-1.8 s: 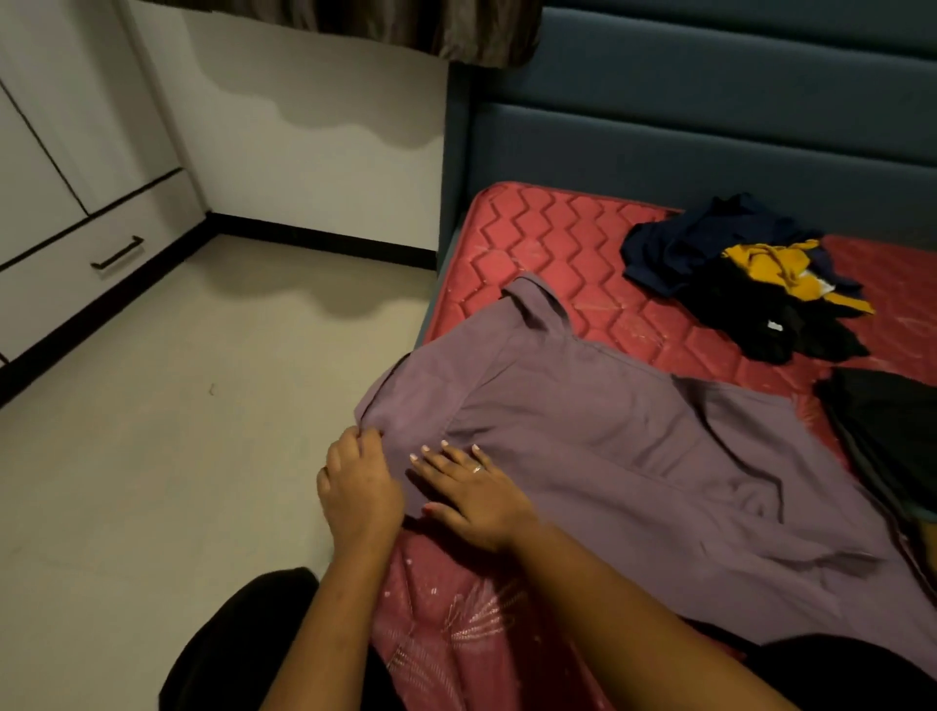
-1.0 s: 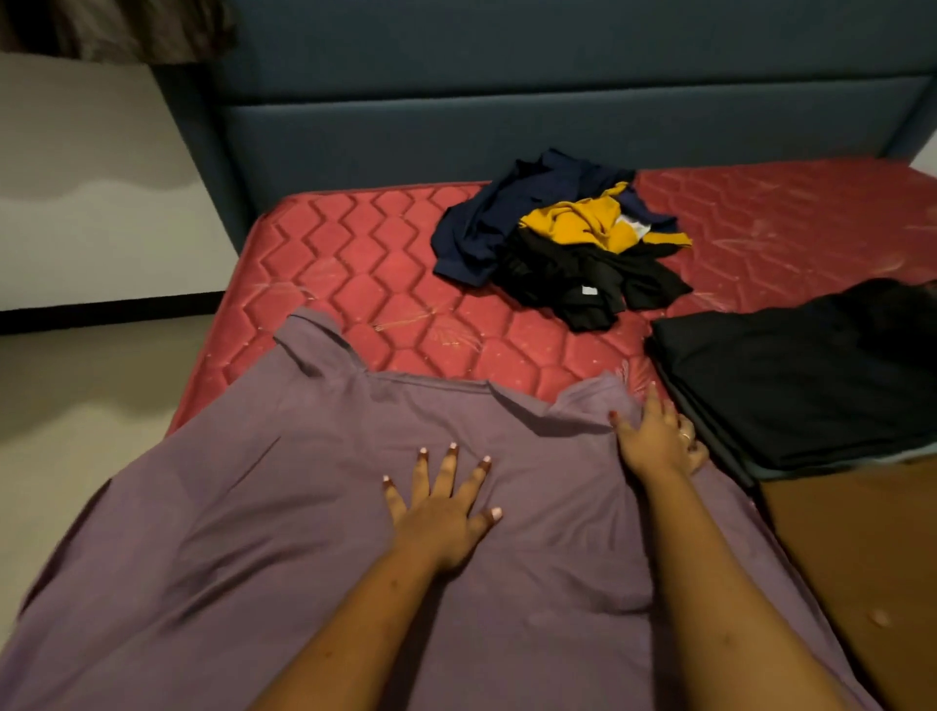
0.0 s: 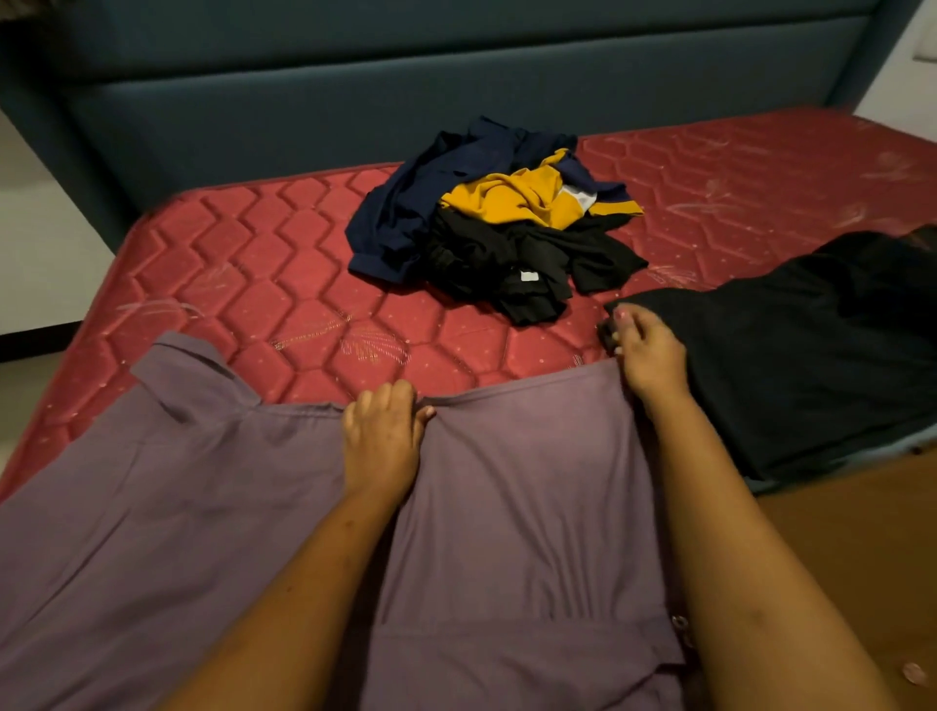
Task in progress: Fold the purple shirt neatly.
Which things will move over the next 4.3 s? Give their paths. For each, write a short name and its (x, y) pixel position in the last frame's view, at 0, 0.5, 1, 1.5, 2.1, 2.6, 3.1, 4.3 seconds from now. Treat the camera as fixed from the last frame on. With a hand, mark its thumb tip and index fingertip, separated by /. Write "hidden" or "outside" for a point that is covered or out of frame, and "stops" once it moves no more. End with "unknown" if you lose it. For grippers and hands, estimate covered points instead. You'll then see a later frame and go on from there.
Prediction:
purple shirt: (351, 564) (349, 594) outside (312, 666) (374, 653) (359, 640) (329, 672) outside
left hand: (430, 406)/(407, 414) (356, 437)/(362, 417) (384, 681)/(397, 625) (469, 535)/(453, 486) (508, 500)/(478, 478) (511, 485)/(506, 462) (351, 505)/(345, 459) outside
right hand: (611, 323)/(616, 307) (641, 398)/(632, 377) (739, 532)/(726, 502) (625, 488)/(624, 457) (642, 465)/(658, 448) (628, 441)/(635, 421) (378, 544)/(368, 498) outside

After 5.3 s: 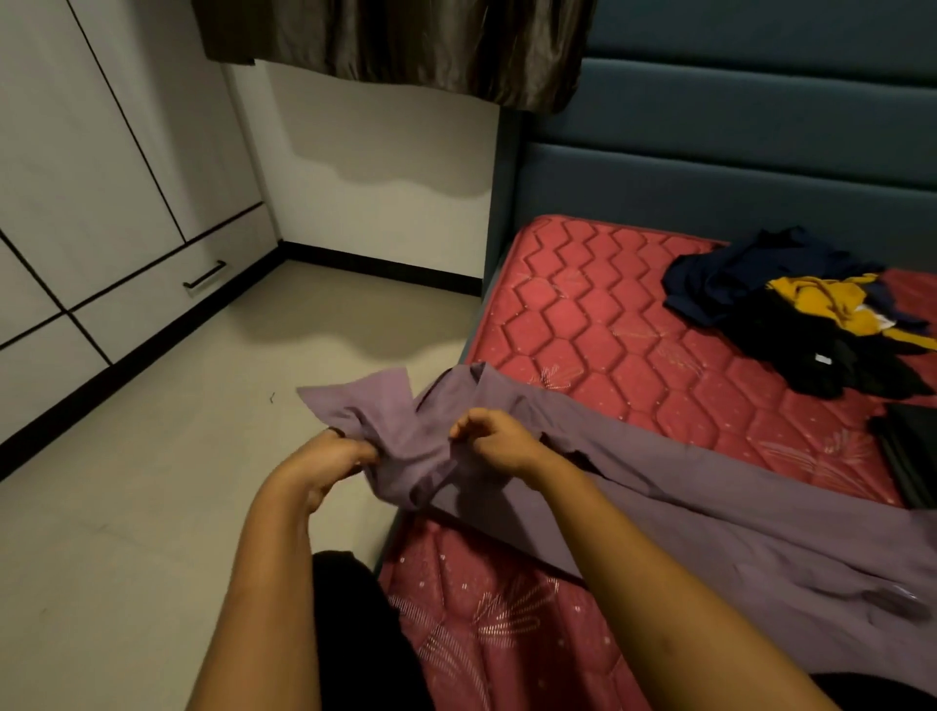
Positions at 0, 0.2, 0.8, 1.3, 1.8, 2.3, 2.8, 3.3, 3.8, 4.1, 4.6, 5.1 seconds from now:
purple shirt: (659, 520) (660, 521) (661, 513) (637, 525) (646, 521) (650, 532) (652, 525) (673, 533) (655, 530) (667, 551) (677, 539) (685, 526)
left hand: (380, 468)/(389, 452) (353, 516)/(347, 516) (528, 489)/(526, 437) (520, 464)/(530, 451) (648, 492)/(652, 481) (775, 520)/(768, 492) (776, 527)/(759, 481) (480, 506)/(460, 446) (402, 464)/(398, 455) (375, 375)/(365, 366) (725, 424)/(721, 378) (642, 547)/(652, 476)
right hand: (480, 453)/(455, 438) (507, 479)/(488, 420) (547, 438)/(542, 415) (658, 505)/(657, 485) (866, 551)/(849, 530) (784, 506)/(790, 478) (889, 528)/outside (483, 493)/(478, 436) (450, 517)/(435, 433) (428, 544)/(414, 488) (731, 328)/(671, 367) (762, 550)/(739, 512)

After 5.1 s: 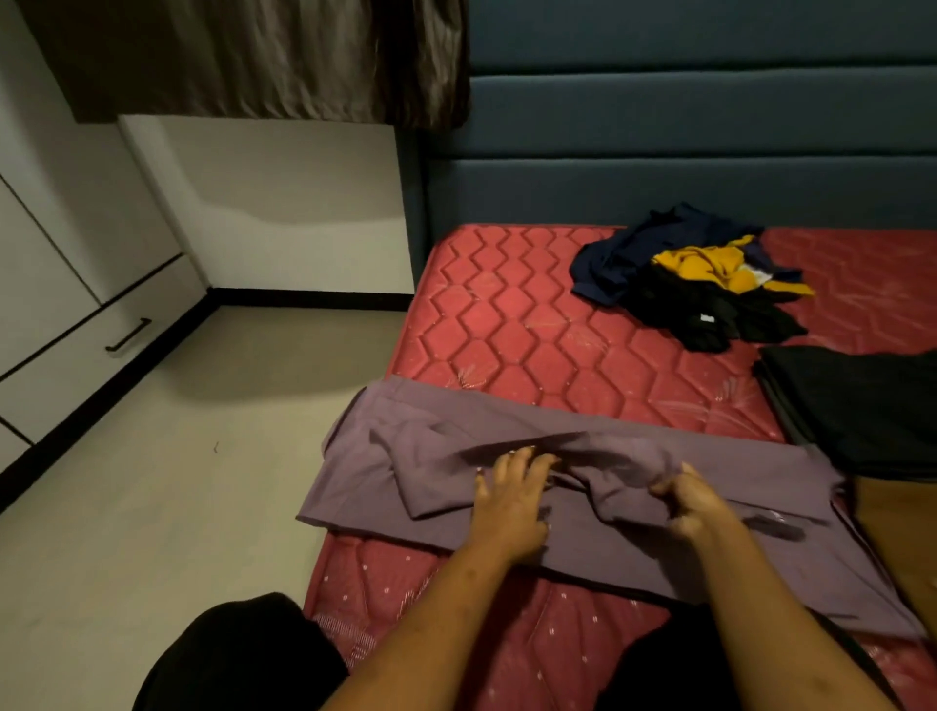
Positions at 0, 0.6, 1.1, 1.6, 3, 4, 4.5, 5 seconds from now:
left hand: (546, 517)/(547, 451) (506, 489)/(504, 472) (492, 526)/(498, 511) (462, 518)/(469, 499) (514, 484)/(513, 470) (534, 417)/(525, 415) (575, 449)/(565, 415) (510, 432)/(490, 407)
right hand: (654, 499)/(636, 468) (668, 488)/(648, 468) (700, 487)/(669, 458) (725, 453)/(704, 433) (752, 458)/(740, 453) (743, 449)/(742, 428) (793, 472)/(776, 451) (529, 453)/(535, 428)

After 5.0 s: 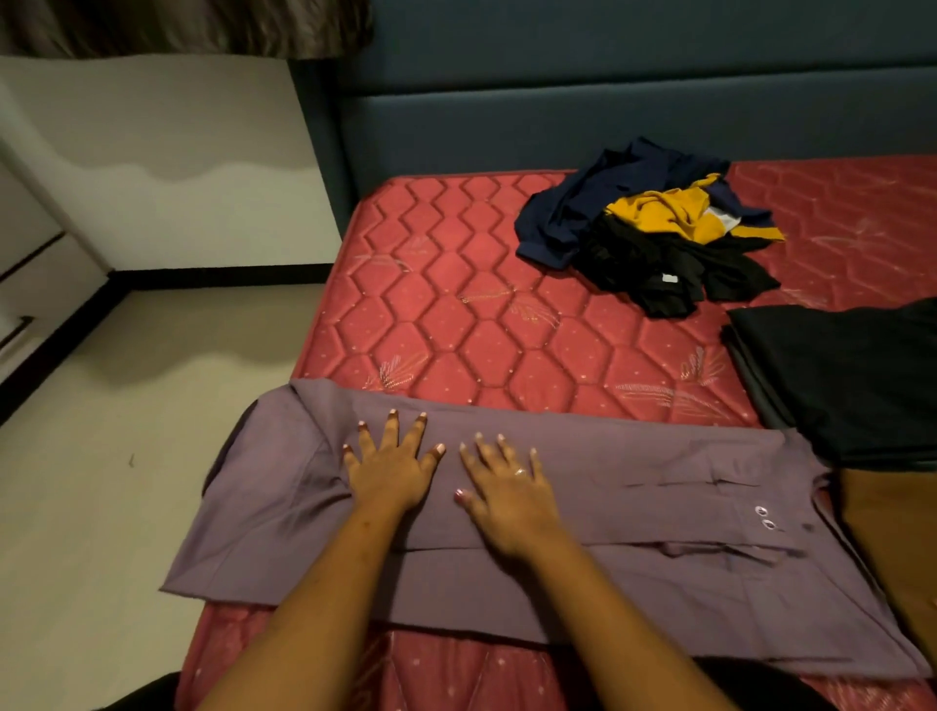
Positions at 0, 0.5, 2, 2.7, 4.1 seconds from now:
purple shirt: (527, 528) (513, 523) (487, 511) (431, 506) (429, 504)
left hand: (439, 443)/(417, 411) (498, 454)/(481, 420) (647, 528)/(636, 489) (513, 482)/(515, 489) (532, 520)/(505, 498)
right hand: (458, 477)/(468, 437) (527, 459)/(525, 421) (752, 505)/(783, 501) (556, 481)/(561, 441) (488, 478)/(517, 406)

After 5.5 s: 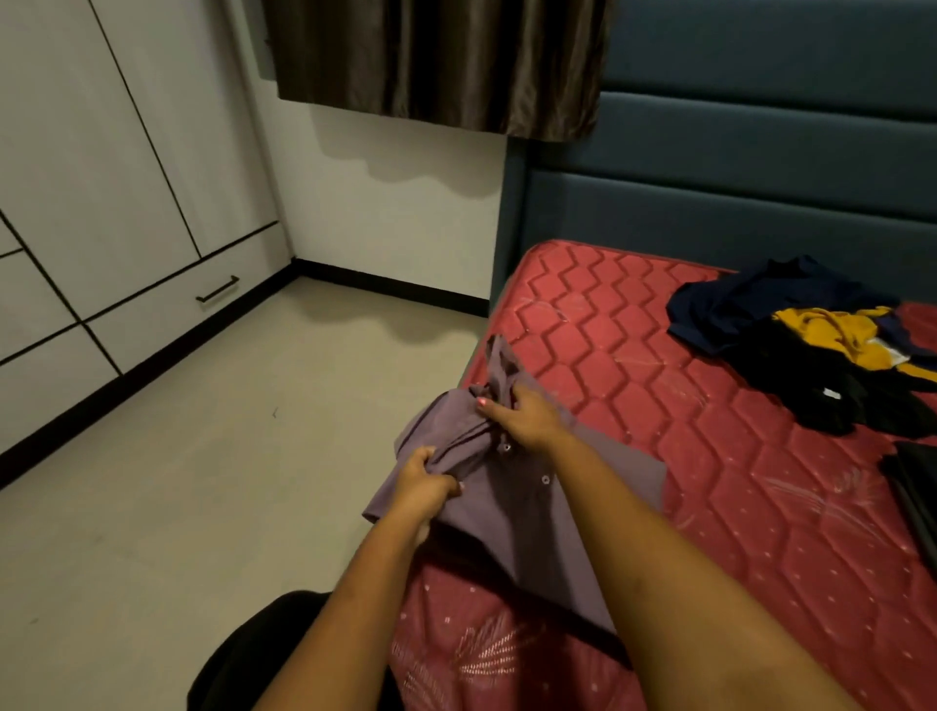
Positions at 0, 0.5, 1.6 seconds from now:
left hand: (462, 494)/(442, 461) (508, 466)/(490, 432) (447, 413)/(444, 405)
right hand: (479, 414)/(499, 403) (480, 460)/(479, 420) (471, 423)/(464, 412)

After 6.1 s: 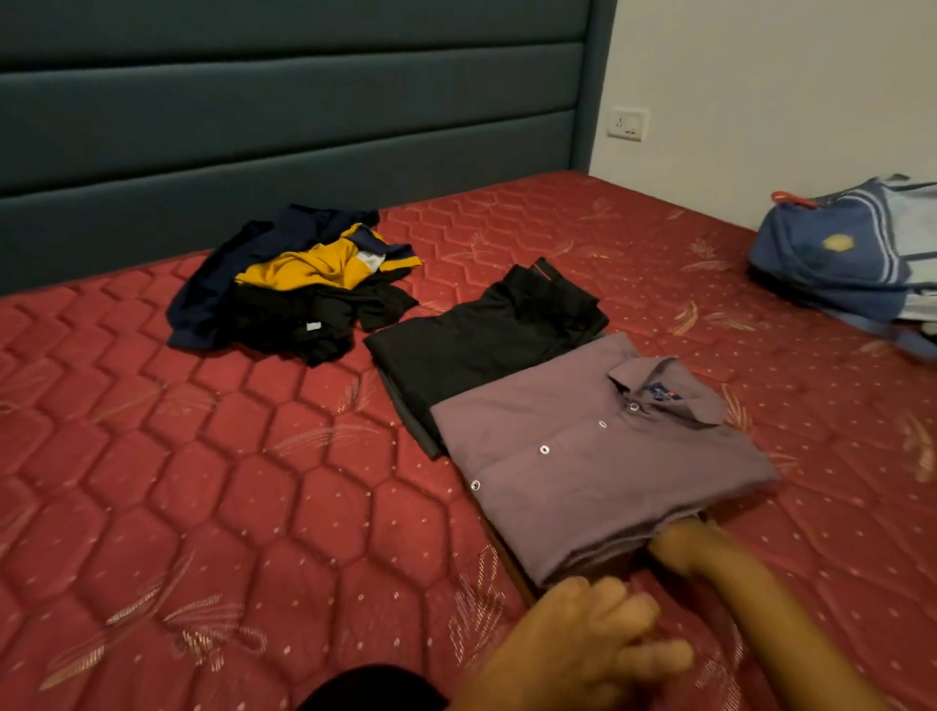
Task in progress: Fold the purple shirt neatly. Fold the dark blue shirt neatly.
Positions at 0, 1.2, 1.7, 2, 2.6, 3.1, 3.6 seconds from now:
crumpled black garment: (310, 315) (310, 315) (310, 315) (310, 315) (251, 350) (185, 429) (234, 393)
dark blue shirt: (242, 264) (242, 264) (242, 264) (242, 264) (242, 264) (136, 335) (127, 341)
yellow and navy garment: (315, 264) (315, 264) (315, 264) (315, 264) (315, 264) (251, 327) (227, 326)
left hand: (624, 632)/(657, 613) (512, 587)/(475, 467) (117, 453)/(31, 395) (161, 472)/(142, 459) (128, 441)/(152, 428) (24, 597)/(8, 576) (129, 461)/(64, 437)
right hand: (643, 531)/(640, 503) (475, 476)/(475, 430) (202, 476)/(211, 399) (241, 376)/(214, 315) (182, 428)/(199, 410) (204, 417)/(212, 377) (161, 459)/(186, 398)

